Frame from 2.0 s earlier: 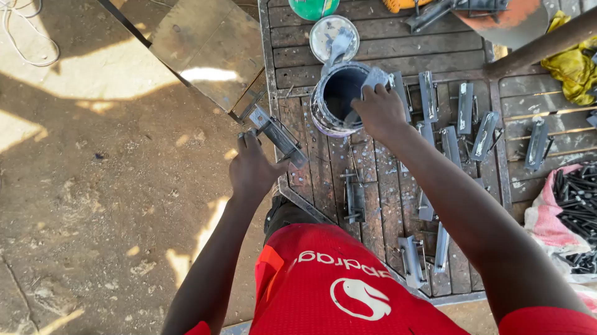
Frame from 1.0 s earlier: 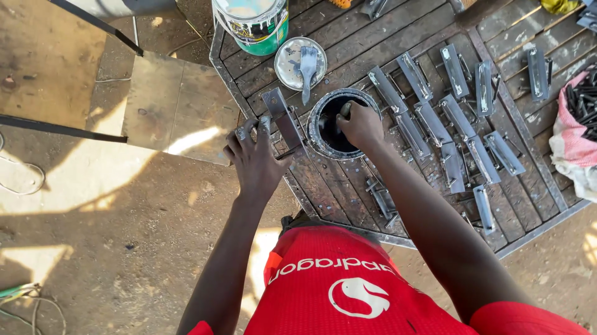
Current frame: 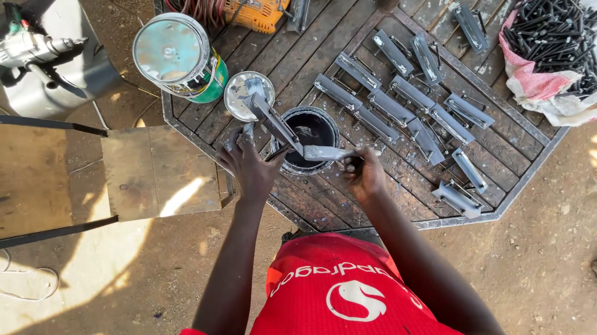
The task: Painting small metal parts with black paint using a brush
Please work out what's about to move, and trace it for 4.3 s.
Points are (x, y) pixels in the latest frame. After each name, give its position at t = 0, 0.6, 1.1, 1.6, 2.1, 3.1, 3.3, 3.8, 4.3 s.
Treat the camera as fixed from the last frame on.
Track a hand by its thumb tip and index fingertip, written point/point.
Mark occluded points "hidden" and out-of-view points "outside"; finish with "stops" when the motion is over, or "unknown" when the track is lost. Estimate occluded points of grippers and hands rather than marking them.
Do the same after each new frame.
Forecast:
paint-covered brush with pale handle: (334, 154) (331, 148) (349, 144) (327, 160) (324, 162) (360, 151) (359, 151) (366, 163) (371, 168)
grey metal latch plate: (276, 124) (275, 125) (277, 140) (296, 158) (298, 159) (304, 151) (311, 159) (306, 150) (310, 157)
left hand: (289, 154)/(249, 130) (289, 155)/(250, 131) (283, 147)/(255, 127) (293, 146)/(274, 125) (271, 151)/(275, 120) (318, 144)/(281, 121) (326, 151)/(306, 131) (315, 144)/(285, 134) (305, 159)/(285, 125)
right hand: (357, 152)/(351, 156) (353, 151)/(347, 154) (364, 151)/(365, 147) (331, 172)/(337, 164) (328, 180)/(333, 173) (381, 154)/(382, 159) (378, 156)/(378, 162) (379, 161)/(383, 168) (385, 159)/(381, 168)

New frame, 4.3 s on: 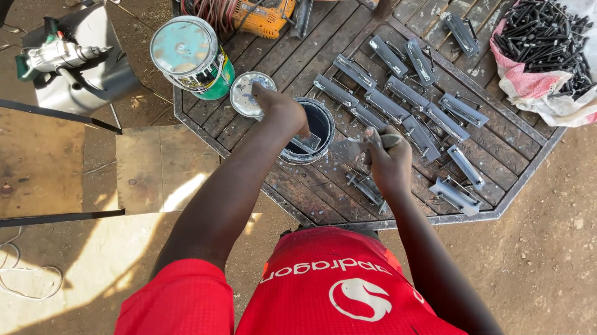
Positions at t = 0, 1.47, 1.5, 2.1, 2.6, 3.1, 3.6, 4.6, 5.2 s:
paint-covered brush with pale handle: (360, 147) (360, 134) (360, 133) (363, 116) (306, 121) stops
grey metal latch plate: (304, 141) (313, 141) (313, 142) (276, 149) (260, 193) (279, 193) (310, 207) (348, 177) (359, 173)
left hand: (299, 141)/(281, 112) (317, 138)/(292, 121) (317, 137)/(291, 121) (280, 141)/(253, 151) (252, 190)/(255, 215) (268, 193)/(294, 211) (299, 204)/(321, 220) (330, 178)/(362, 191) (340, 172)/(371, 187)
right hand: (370, 133)/(367, 143) (374, 130)/(370, 131) (375, 129)/(372, 130) (361, 136)/(362, 123) (317, 159)/(313, 139) (369, 168)/(370, 157) (360, 171)/(361, 166) (379, 158)/(371, 159) (388, 160)/(374, 159)

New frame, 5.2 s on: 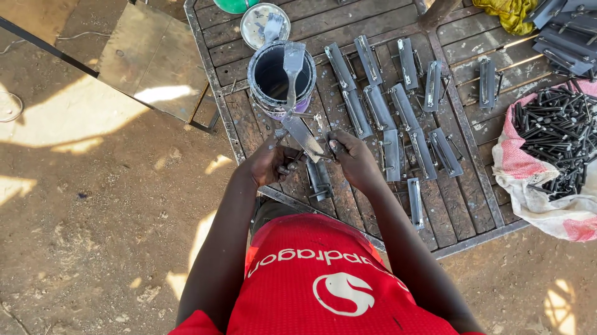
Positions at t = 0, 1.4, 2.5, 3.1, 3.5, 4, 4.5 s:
grey metal latch plate: (303, 138) (310, 137) (318, 122) (319, 111) (328, 117) (329, 120) (344, 132)
thin metal latch bolt: (326, 135) (311, 128) (329, 122) (315, 99) (328, 122) (340, 143) (355, 153)
left hand: (285, 124)/(308, 158) (291, 127)/(314, 156) (308, 125)/(321, 153) (312, 106)/(327, 134) (305, 106)/(323, 136) (300, 114)/(328, 144) (318, 124)/(336, 151)
right hand: (335, 140)/(325, 133) (321, 134)/(322, 139) (333, 128)/(346, 107) (328, 135)/(330, 98) (340, 124)/(337, 110) (390, 127)/(386, 107) (407, 104)/(397, 102)

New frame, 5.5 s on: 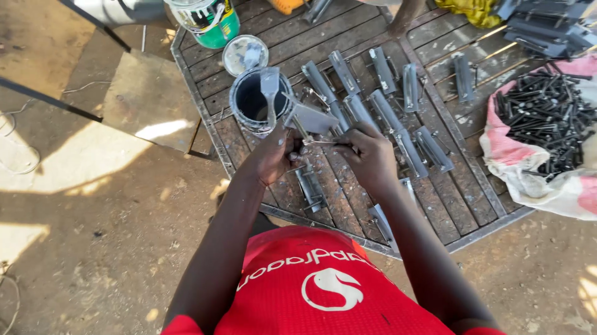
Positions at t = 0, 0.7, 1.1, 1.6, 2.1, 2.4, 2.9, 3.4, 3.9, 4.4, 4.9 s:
grey metal latch plate: (312, 118) (298, 110) (295, 126) (296, 142) (298, 155) (290, 159) (309, 176) (327, 182) (358, 179) (382, 180) (367, 58)
thin metal latch bolt: (326, 143) (311, 135) (308, 117) (299, 134) (299, 151) (291, 157) (313, 172) (331, 178) (361, 178) (383, 179) (368, 59)
left hand: (290, 114)/(308, 139) (269, 97)/(291, 128) (273, 119)/(303, 150) (274, 126)/(309, 155) (270, 142)/(309, 173) (265, 149)/(300, 175) (287, 161)/(304, 173) (295, 180)/(310, 213) (307, 157)/(314, 173) (321, 164)/(324, 170) (328, 143)/(328, 151)
right hand: (331, 143)/(336, 138) (311, 138)/(325, 131) (313, 129)/(317, 122) (313, 146)/(317, 145) (314, 160)/(316, 120) (297, 183)/(300, 143) (313, 190)/(313, 154) (327, 192)/(331, 172) (354, 187)/(366, 169) (380, 181)/(389, 171) (365, 58)/(373, 51)

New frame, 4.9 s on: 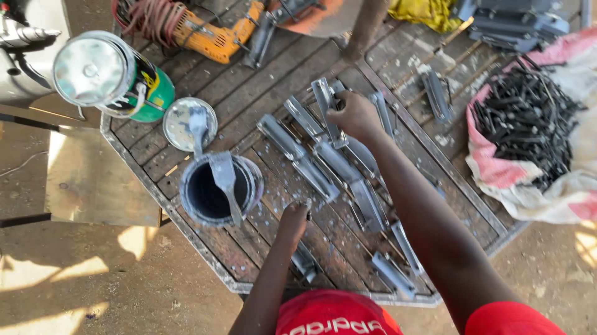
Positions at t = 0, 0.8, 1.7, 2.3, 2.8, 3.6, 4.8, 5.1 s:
grey metal latch plate: (329, 112) (312, 97) stops
thin metal latch bolt: (330, 110) (317, 92) stops
grey metal latch plate: (260, 39) (268, 28) (266, 21) (267, 52) (290, 252) (270, 235) (256, 246) (259, 249)
bunch of metal latches: (297, 7) outside outside (304, 74) (315, 270) (298, 244) (304, 233) (304, 233)
left hand: (307, 204)/(309, 209) (268, 49)/(251, 26) (262, 35)/(252, 35) (267, 50)/(259, 60) (288, 271)/(286, 265) (292, 255)/(294, 265) (265, 254)/(241, 257) (248, 261)/(254, 258)
right hand: (326, 116)/(335, 101) (281, 24)/outside outside (307, 71)/(309, 66) (308, 262)/(315, 254) (304, 254)/(301, 241) (267, 285)/(264, 258) (261, 277)/(259, 267)

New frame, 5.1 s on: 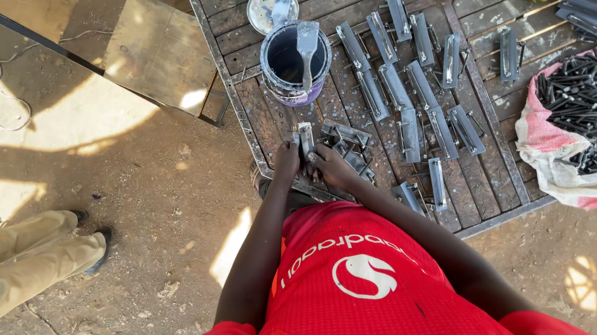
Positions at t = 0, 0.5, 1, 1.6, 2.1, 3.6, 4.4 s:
grey metal latch plate: (306, 141) (303, 135) (292, 146) (289, 156) (297, 132) outside outside
left hand: (297, 142)/(299, 148) (268, 157)/(269, 157) (289, 151)/(287, 146) (279, 147)/(282, 145) (290, 152)/(290, 153) (240, 10)/(243, 21) (234, 7)/(235, 19)
right hand: (309, 155)/(306, 151) (306, 151)/(311, 133) (293, 172)/(298, 168) (288, 143)/(297, 125) (312, 112)/(318, 109) (293, 43)/(295, 34) (286, 51)/(293, 48)

